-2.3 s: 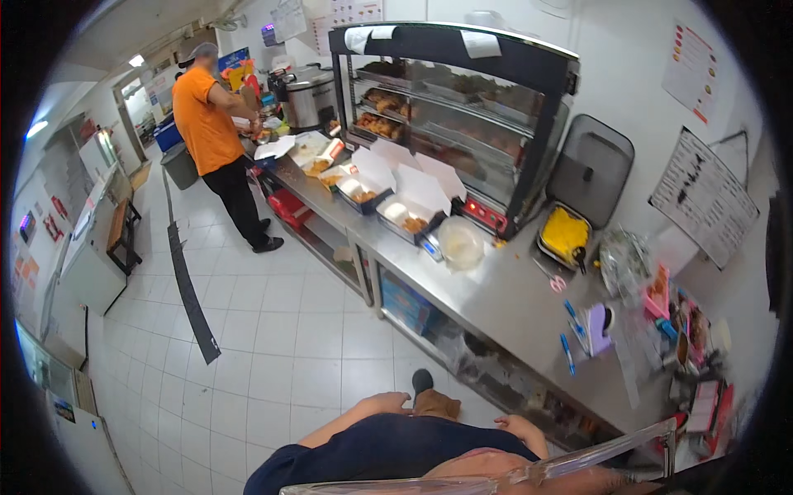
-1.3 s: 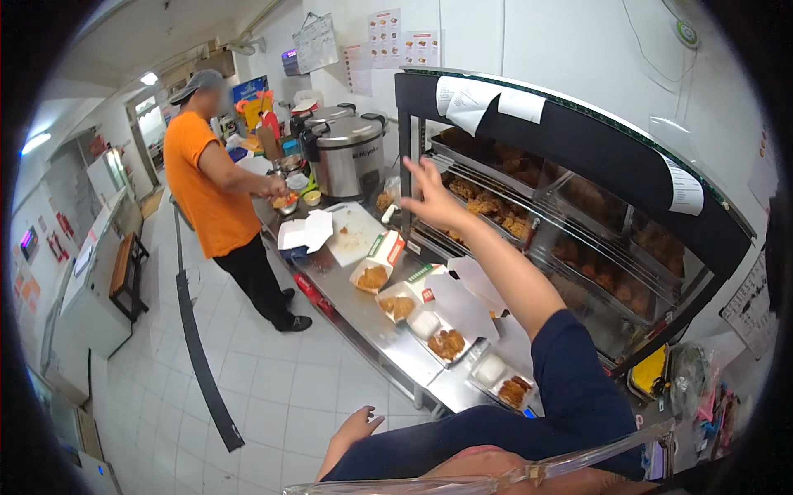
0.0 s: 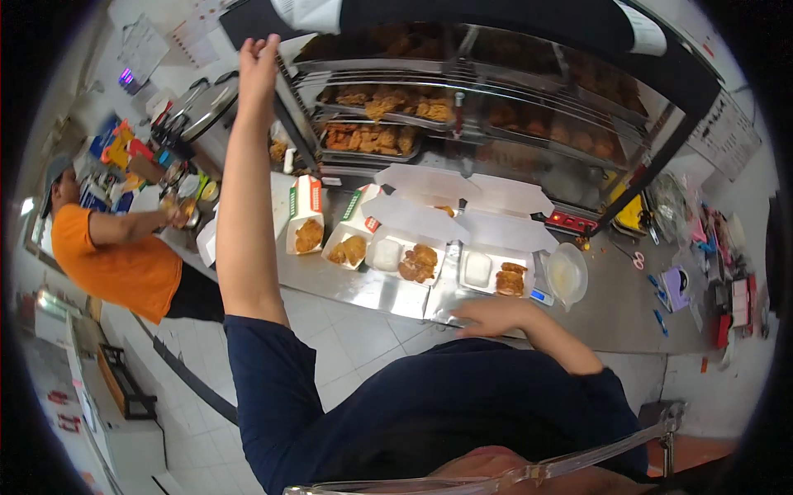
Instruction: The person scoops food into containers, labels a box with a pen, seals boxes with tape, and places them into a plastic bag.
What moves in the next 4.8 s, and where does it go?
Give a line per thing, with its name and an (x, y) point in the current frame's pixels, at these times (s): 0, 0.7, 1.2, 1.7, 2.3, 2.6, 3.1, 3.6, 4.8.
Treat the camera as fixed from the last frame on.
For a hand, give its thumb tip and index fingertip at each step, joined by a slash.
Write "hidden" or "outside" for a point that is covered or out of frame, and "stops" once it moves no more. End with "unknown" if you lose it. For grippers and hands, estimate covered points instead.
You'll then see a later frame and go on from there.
white paper order slip: outside outside outside outside (469, 171) (478, 203) (469, 253) (480, 255) (492, 285)
takeout box with rice and sliced chicken: (494, 272) (494, 272) (494, 272) (494, 272) (484, 275) (485, 279) (572, 344) (632, 314) (645, 303)
takeout box with rice and cutlet: (506, 213) (506, 213) (506, 213) (506, 213) (506, 213) (506, 213) (506, 213) (506, 213) (517, 238)
left hand: (276, 35)/(253, 41) (265, 18)/(271, 20) (239, 16)/(217, 29) outside (456, 192)/(436, 152) (464, 225)/(445, 188) (460, 263)/(466, 254) (480, 273)/(479, 260) (492, 304)/(489, 288)
right hand: (458, 336)/(451, 313) (537, 327)/(534, 311) (536, 328)/(529, 312) (534, 327)/(529, 314) (513, 291)/(510, 295) (519, 291)/(518, 298) (610, 359)/(599, 363) (653, 332)/(655, 335) (554, 232)/(548, 238)

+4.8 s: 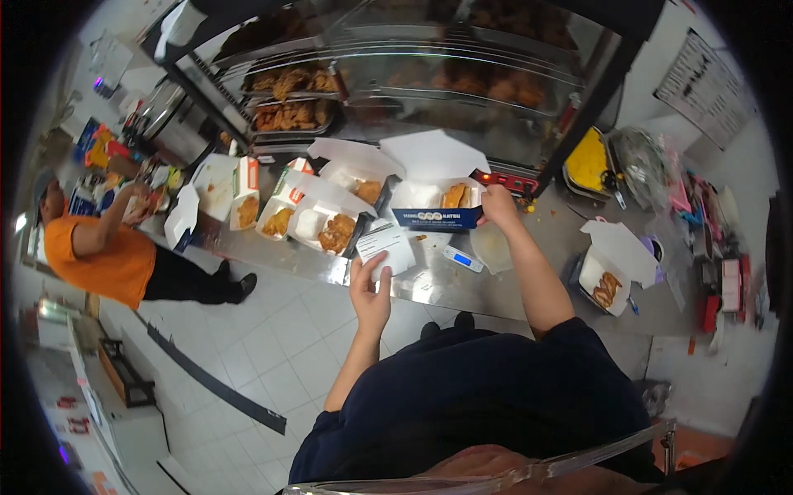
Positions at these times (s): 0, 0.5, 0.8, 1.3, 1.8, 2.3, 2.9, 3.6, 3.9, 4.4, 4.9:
white paper order slip: (385, 250) hidden hidden hidden (527, 269) (529, 267) (527, 264) (525, 265) (521, 275) (552, 268) (547, 268)
takeout box with rice and cutlet: (436, 200) (486, 267) (527, 281) (565, 282) stops
black serving scoop: (611, 183) (611, 183) (611, 183) (611, 183) (604, 170) (599, 167) (596, 178) (591, 188) (609, 178) (637, 275) (648, 237)
left hand: (389, 270)/(383, 253) (433, 248)/(437, 245) (478, 273)/(477, 265) (541, 278)/(526, 266) (548, 289)/(529, 278) (544, 284)/(527, 278) (542, 284)/(526, 278) (541, 285)/(526, 279) (529, 291)/(516, 287) (554, 263)/(553, 264) (548, 267)/(548, 265)
right hand: (486, 194)/(483, 200) (532, 258)/(524, 262) (620, 295)/(630, 292) (654, 255)/(650, 262) (607, 175)/(610, 172) (607, 180)/(603, 164) (606, 189)/(599, 178) (599, 203)/(590, 179) (614, 180)/(612, 187) (638, 292)/(636, 281) (652, 251)/(647, 242)

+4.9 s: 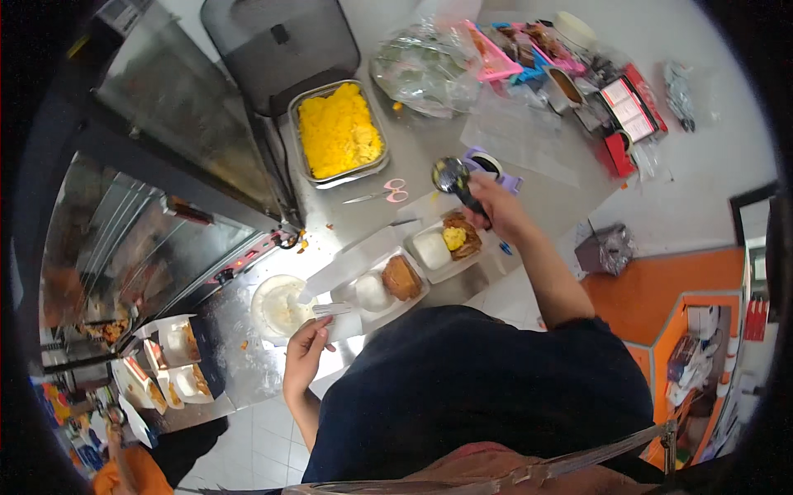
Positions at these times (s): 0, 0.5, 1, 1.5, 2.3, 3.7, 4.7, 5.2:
white paper order slip: (337, 318) (333, 333) (331, 323) (334, 321) (332, 327) (319, 331) (331, 326) (337, 319)
black serving scoop: (454, 178) (366, 143) (362, 141) (360, 155) (358, 142) (354, 132) (443, 187) (480, 231)
left hand: (326, 330)/(332, 320) (323, 344)/(327, 335) (324, 335)/(328, 325) (325, 332)/(329, 323) (323, 337)/(326, 326) (310, 347)/(312, 334) (317, 338)/(322, 327) (322, 329)/(328, 317)
right hand: (471, 191)/(461, 179) (380, 153)/(373, 148) (370, 151)/(373, 140) (380, 175)/(365, 155) (381, 153)/(381, 151) (376, 140)/(367, 127) (465, 188)/(456, 177) (488, 240)/(488, 228)

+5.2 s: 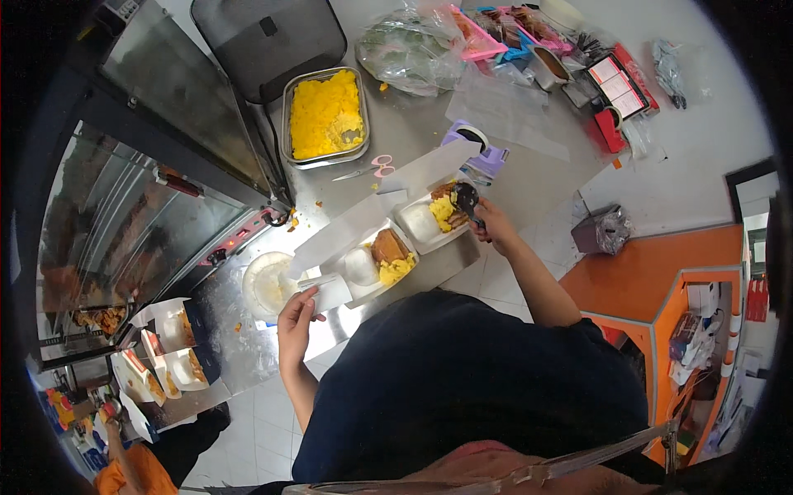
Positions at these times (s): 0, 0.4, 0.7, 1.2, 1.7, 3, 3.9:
white paper order slip: (326, 291) (315, 301) (319, 328) (362, 327) (355, 331) (359, 227) (362, 221)
black serving scoop: (466, 199) (393, 139) (356, 130) (349, 141) (348, 150) (336, 138) (336, 138)
left hand: (311, 301)/(317, 290) (303, 312)/(307, 301) (309, 340)/(311, 329) (354, 341)/(355, 332) (347, 344)/(345, 335) (376, 252)/(338, 243) (379, 242)/(341, 229)
right hand: (476, 210)/(476, 200) (406, 149)/(402, 134) (362, 131)/(357, 119) (364, 147)/(349, 128) (358, 132)/(354, 138) (417, 58)/(414, 37) (426, 48)/(430, 45)

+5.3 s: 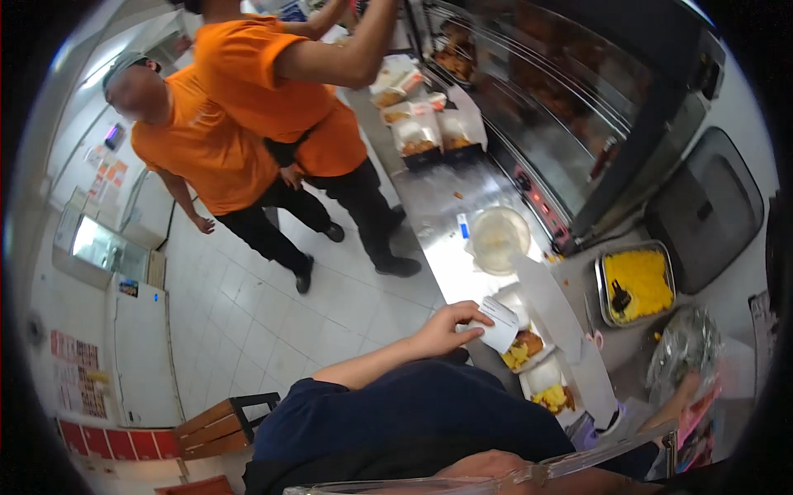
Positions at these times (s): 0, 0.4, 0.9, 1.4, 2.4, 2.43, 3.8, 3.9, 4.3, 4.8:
white paper order slip: (496, 324) (485, 314) (542, 350) (524, 322) (488, 263) (487, 268) (573, 444) (575, 445) (571, 459) (575, 476)
takeout box with rice and sliced chicken: (549, 390) (549, 390) (549, 390) (549, 390) (550, 418) (548, 426) hidden hidden hidden hidden
takeout box with rice and cutlet: (520, 338) (520, 338) (520, 338) (520, 338) (507, 338) (508, 348) hidden hidden hidden hidden
green seaweed packet: hidden hidden (507, 390) (508, 345) outside stops
green seaweed packet: hidden hidden (528, 416) (541, 409) outside stops
left hand: (480, 332)/(490, 324) (469, 332)/(479, 332) (519, 385)/(530, 368) (515, 338)/(520, 327) (485, 280)/(481, 279) (486, 289)/(482, 287) (568, 456)/(564, 448) (570, 458)/(565, 450) (565, 474)/(560, 465) (566, 491)/(561, 483)
right hand: (688, 367)/(692, 369) (714, 349)/(716, 349) (528, 377)/(531, 361) (559, 395)/(568, 389) (561, 459)/(546, 456) (560, 467)/(546, 464) (669, 429)/(678, 420) (661, 430)/(671, 420) (657, 430)/(666, 421) (665, 427)/(673, 418)

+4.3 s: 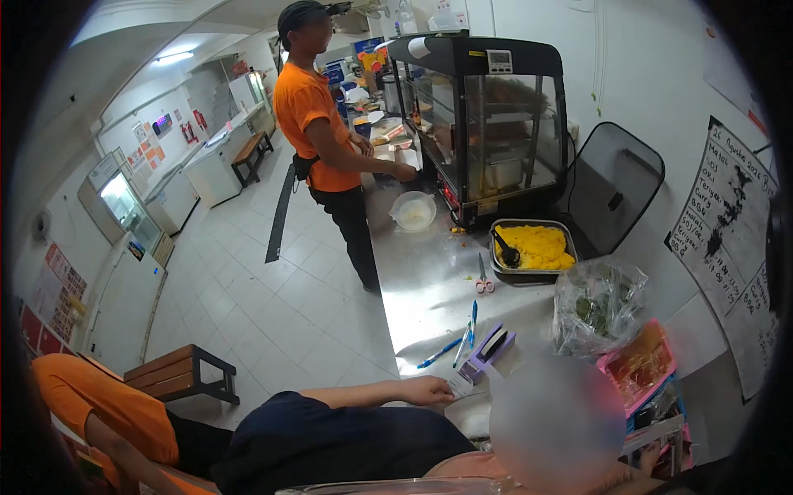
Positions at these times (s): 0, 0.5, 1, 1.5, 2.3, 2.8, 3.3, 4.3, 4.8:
white paper order slip: (460, 386) (459, 397) (457, 399) (469, 395) (454, 432) (506, 414) (421, 340) (400, 337) (420, 361)
brown sauce packet: hidden hidden hidden (656, 436) (424, 437) (476, 448) stops
small dark sauce packet: hidden hidden hidden hidden (427, 477) outside outside outside outside
white pen with green tip: (461, 348) (461, 348) (461, 348) (461, 348) (461, 348) (461, 348) (461, 348) (468, 341) (423, 392)
blue pen: (439, 354) (439, 354) (439, 354) (439, 354) (439, 354) (439, 354) (439, 354) (439, 354) (455, 316)
left hand: (451, 399)/(451, 398) (448, 410)/(448, 410) (441, 411)/(446, 410) (445, 406)/(456, 403) (427, 433)/(430, 440) (494, 429)/(502, 423) (409, 351)/(420, 328) (389, 358)/(395, 336) (447, 308)/(447, 282)
right hand: (590, 408)/(601, 398) (602, 407)/(612, 397) (643, 447)/(652, 439) (655, 447)/(656, 447) (432, 484)/(437, 476) outside (509, 472)/(517, 469) (465, 362)/(477, 347) (417, 400)/(428, 387)

